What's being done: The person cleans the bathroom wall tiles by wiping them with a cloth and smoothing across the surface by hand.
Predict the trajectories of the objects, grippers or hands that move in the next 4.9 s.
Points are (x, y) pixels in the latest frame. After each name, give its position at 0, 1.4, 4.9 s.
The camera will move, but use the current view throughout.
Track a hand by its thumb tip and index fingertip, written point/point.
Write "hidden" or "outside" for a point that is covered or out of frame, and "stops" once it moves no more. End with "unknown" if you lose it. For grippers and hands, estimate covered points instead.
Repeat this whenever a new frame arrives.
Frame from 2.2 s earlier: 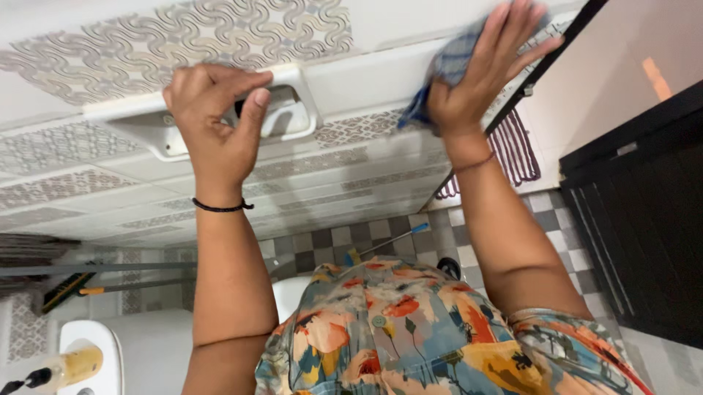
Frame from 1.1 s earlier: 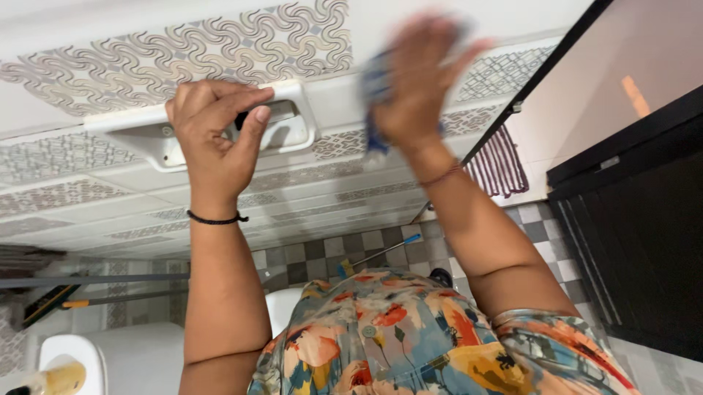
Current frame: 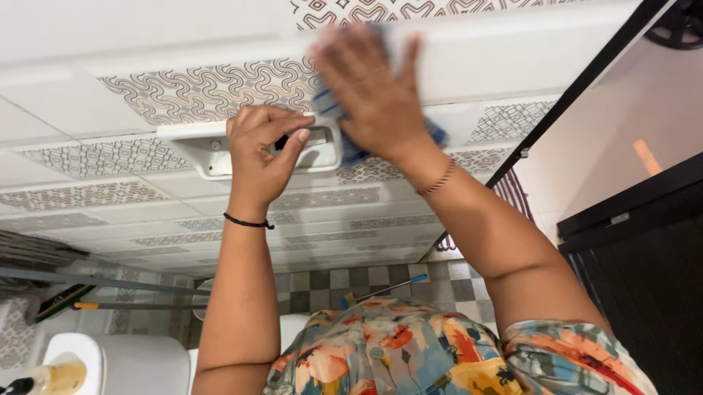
blue and grey striped cloth: (368, 93) (640, 52) hidden
left hand: (310, 132)/(310, 123) (457, 164)/(424, 107) unknown
right hand: (345, 92)/(350, 39) (597, 44)/outside (461, 139)/(511, 106)

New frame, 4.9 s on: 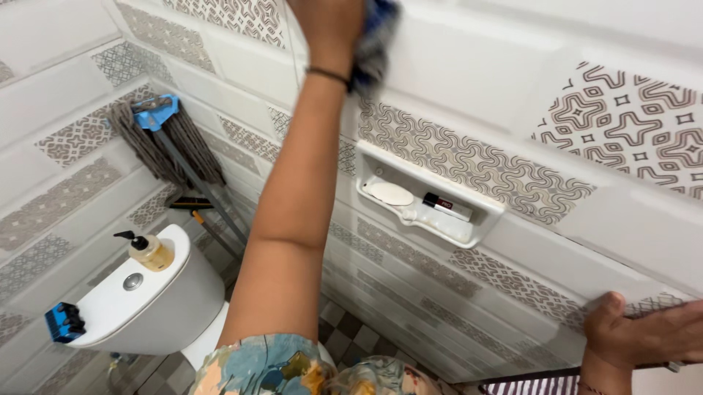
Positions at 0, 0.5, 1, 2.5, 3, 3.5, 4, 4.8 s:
blue and grey striped cloth: hidden (479, 58) (593, 83) hidden (492, 53) (327, 68) (429, 110) (512, 101)
right hand: (619, 297)/outside (628, 296)/outside (618, 295)/outside (593, 302)/(648, 287) (607, 282)/(688, 289) (609, 292)/(690, 298) (605, 287)/(684, 296) (603, 293)/(679, 298)

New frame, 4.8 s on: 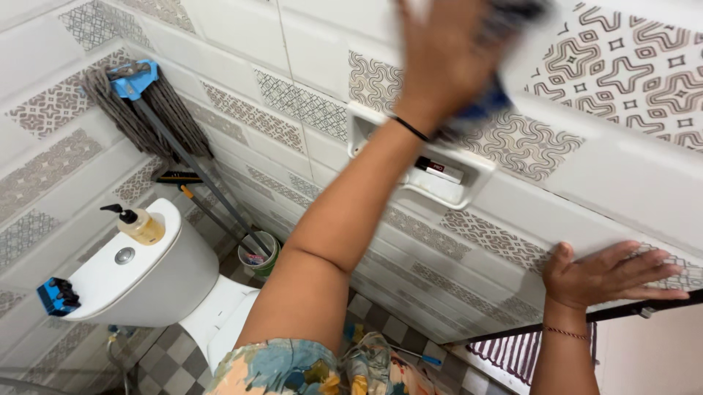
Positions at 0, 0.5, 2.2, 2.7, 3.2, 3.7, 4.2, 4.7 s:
blue and grey striped cloth: (485, 60) (312, 46) hidden (327, 124) (331, 152) (334, 176) (333, 101) (407, 228)
left hand: (513, 34)/outside outside unknown
right hand: (571, 249)/(637, 247) (569, 252)/(635, 250) (567, 259)/(630, 257) (564, 256)/(627, 255) (556, 256)/(615, 251) (571, 265)/(581, 261) (563, 261)/(574, 253) (575, 257)/(623, 258)

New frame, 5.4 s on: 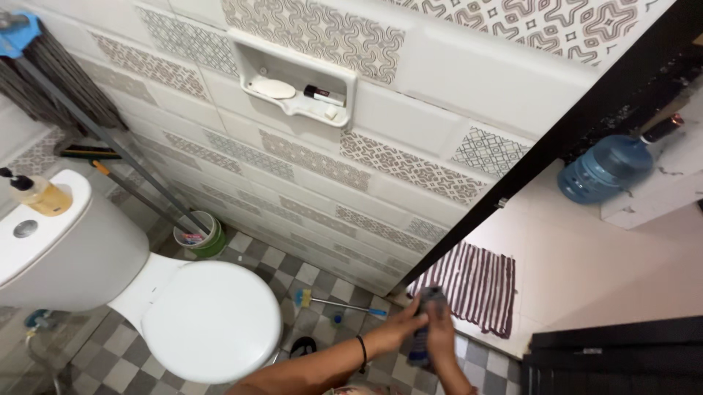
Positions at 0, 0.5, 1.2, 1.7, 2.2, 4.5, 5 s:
blue and grey striped cloth: (426, 320) (508, 230) outside (501, 36) (589, 12) (591, 10) (506, 27)
left hand: (422, 315)/(419, 294) (321, 195)/(320, 169) outside outside outside outside outside
right hand: (432, 304)/(435, 293) (534, 223)/(550, 211) outside (455, 35)/outside outside outside (475, 0)/outside

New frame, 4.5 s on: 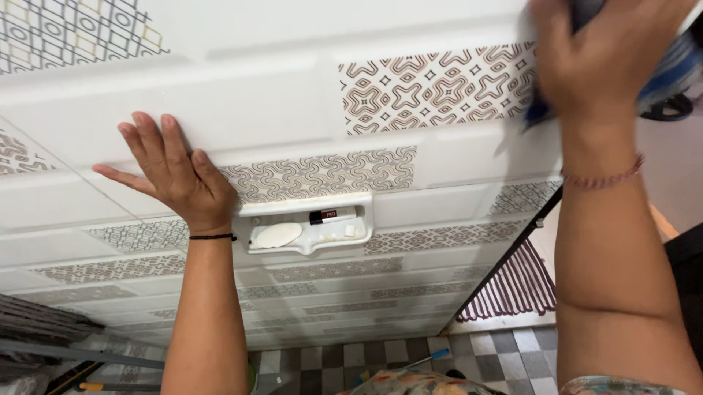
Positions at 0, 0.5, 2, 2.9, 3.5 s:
blue and grey striped cloth: (610, 55) (529, 96) (383, 123) (513, 160) (415, 122)
right hand: (553, 17)/outside (479, 82)/(541, 21) (343, 133)/(321, 95) (470, 158)/(512, 118) (371, 122)/(370, 65)

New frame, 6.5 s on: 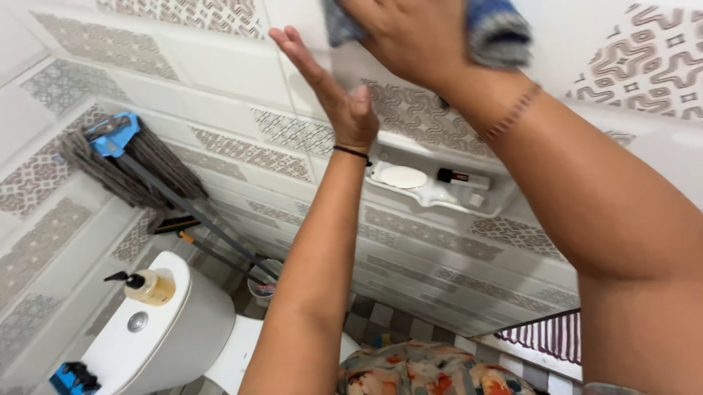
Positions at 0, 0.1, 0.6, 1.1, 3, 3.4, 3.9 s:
blue and grey striped cloth: (439, 22) (493, 38) (614, 189) (439, 186) hidden outside outside
left hand: (362, 87)/(285, 44) (362, 88)/(283, 45) (426, 147)/(374, 98) (435, 196)/(424, 170) unknown
right hand: (383, 32)/(372, 2) (423, 39)/(417, 8) (571, 174)/(567, 156) (536, 307)/(542, 230) (571, 221)/(615, 190) (604, 254)/(644, 226) (600, 254)/(655, 226)

